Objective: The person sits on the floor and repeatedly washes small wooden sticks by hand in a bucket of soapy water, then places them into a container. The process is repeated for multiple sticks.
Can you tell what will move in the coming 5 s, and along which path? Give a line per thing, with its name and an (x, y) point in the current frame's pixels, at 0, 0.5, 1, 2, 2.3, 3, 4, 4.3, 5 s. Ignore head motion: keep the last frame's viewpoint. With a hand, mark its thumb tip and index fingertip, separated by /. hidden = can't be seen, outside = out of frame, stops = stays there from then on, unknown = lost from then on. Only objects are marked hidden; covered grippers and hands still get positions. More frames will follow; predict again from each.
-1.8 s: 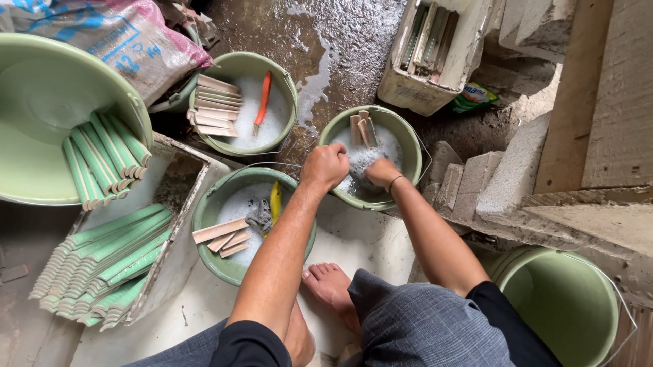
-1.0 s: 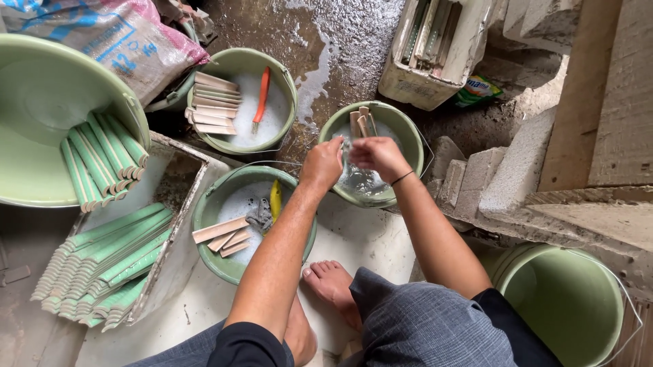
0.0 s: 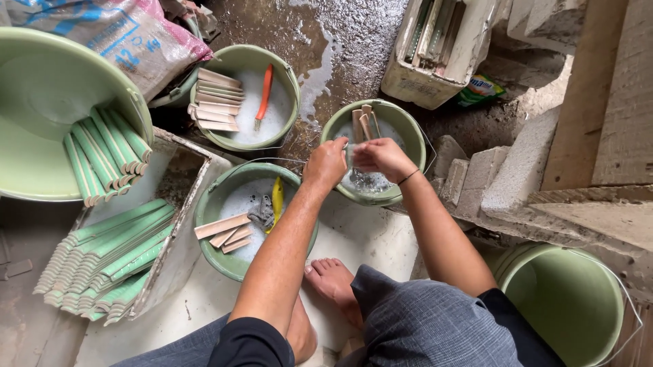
green and tan stick: (349, 158) (348, 161) (350, 158) (353, 158) (351, 154) (351, 155) (391, 96) (398, 87) hidden
left hand: (342, 154)/(349, 143) (343, 155)/(349, 145) (345, 152)/(349, 143) (349, 156)/(353, 150) (344, 161)/(353, 146) (347, 155)/(357, 140) (395, 98)/(405, 71) (403, 92)/(413, 62) (387, 91)/(385, 73)
right hand: (359, 146)/(352, 151) (358, 151)/(352, 156) (361, 142)/(354, 145) (365, 143)/(357, 146) (364, 158)/(362, 161) (376, 151)/(372, 148) (378, 164)/(376, 161) (378, 164)/(374, 160) (376, 170)/(374, 161)

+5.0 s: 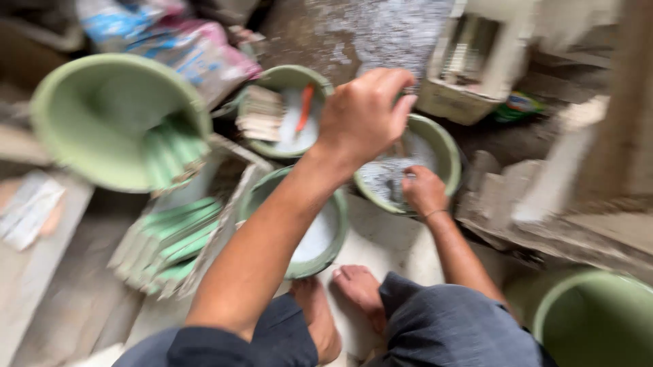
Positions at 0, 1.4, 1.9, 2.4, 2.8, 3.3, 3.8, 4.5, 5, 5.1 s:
green and tan stick: hidden (138, 168) (135, 154) (150, 160) (151, 161) (156, 154) (149, 159) (149, 159) (149, 159) hidden
left hand: (410, 101)/(409, 84) (142, 199)/(129, 193) (154, 184)/(141, 174) (156, 183)/(143, 176) (167, 182)/(150, 172) (160, 178)/(150, 173) (156, 182)/(146, 177) (183, 201)/(161, 185) (181, 201)/(155, 176) (176, 198)/(150, 173)

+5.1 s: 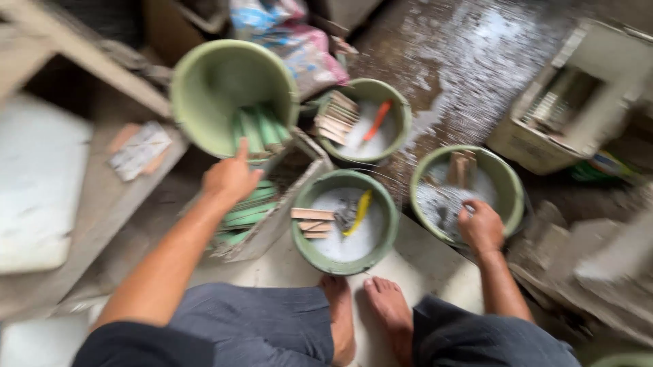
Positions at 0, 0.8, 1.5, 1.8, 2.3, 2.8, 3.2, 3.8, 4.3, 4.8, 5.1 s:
green and tan stick: (469, 171) (470, 171) (448, 186) (437, 185) (440, 189) (437, 186) (450, 178) (446, 179) (440, 184) (453, 193) (452, 190)
left hand: (259, 171)/(243, 145) (350, 213)/(358, 197) (452, 184)/(456, 177) (439, 171)/(437, 165) (437, 176)/(437, 179) (435, 177)/(436, 179) (453, 160)/(456, 164) (447, 162)/(444, 167) (432, 172)/(436, 175) (442, 173)/(445, 176) (445, 172)/(450, 175)
right hand: (465, 209)/(463, 203) (467, 185)/(471, 181) (448, 191)/(445, 182) (450, 201)/(451, 211) (444, 175)/(440, 177) (451, 181)/(445, 185) (450, 203)/(454, 208) (458, 188)/(454, 190) (446, 202)/(443, 211) (455, 187)/(449, 194) (450, 212)/(454, 222)

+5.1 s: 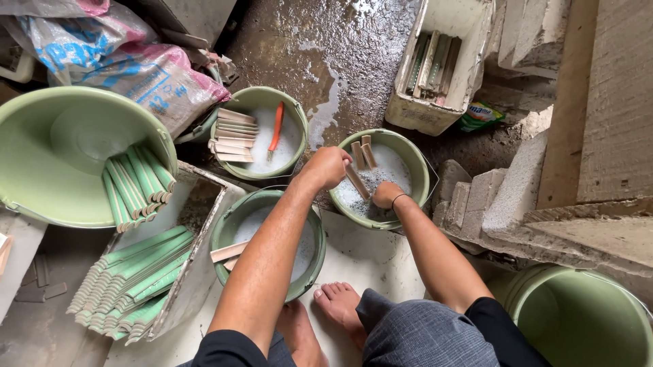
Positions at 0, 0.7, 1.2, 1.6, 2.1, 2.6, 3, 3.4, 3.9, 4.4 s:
green and tan stick: (356, 181) (360, 179) (350, 176) (356, 168) (358, 142) (357, 165) (356, 180) (354, 179) (351, 177) (271, 184)
left hand: (347, 163)/(353, 164) (344, 159)/(349, 159) (343, 161)/(345, 161) (350, 160)/(355, 158) (350, 119)/(351, 126) (349, 113)/(349, 123) (335, 152)/(338, 156) (337, 157)/(341, 158) (326, 165)/(331, 167) (322, 167)/(325, 169)
right hand: (371, 194)/(377, 201) (370, 162)/(368, 178) (373, 179)/(373, 186) (373, 158)/(363, 155) (381, 194)/(380, 191) stops

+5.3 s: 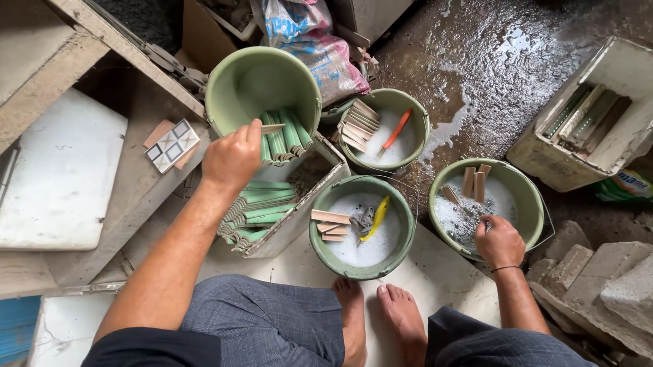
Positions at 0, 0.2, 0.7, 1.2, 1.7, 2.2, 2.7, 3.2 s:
green and tan stick: (269, 128) (278, 139) (286, 135) hidden hidden hidden hidden hidden
left hand: (252, 135)/(255, 124) (277, 162)/(276, 159) (291, 162)/(291, 158) (303, 175)/(289, 142) (304, 177)/(288, 138) (332, 182)/(341, 146) (368, 212)/(376, 189) (438, 179)/(444, 181)
right hand: (481, 223)/(479, 218) (482, 223)/(480, 219) (483, 223)/(480, 219) (479, 223)/(479, 217) (471, 222)/(471, 219) (507, 204)/(507, 195) (450, 220)/(450, 217) (459, 206)/(458, 201)

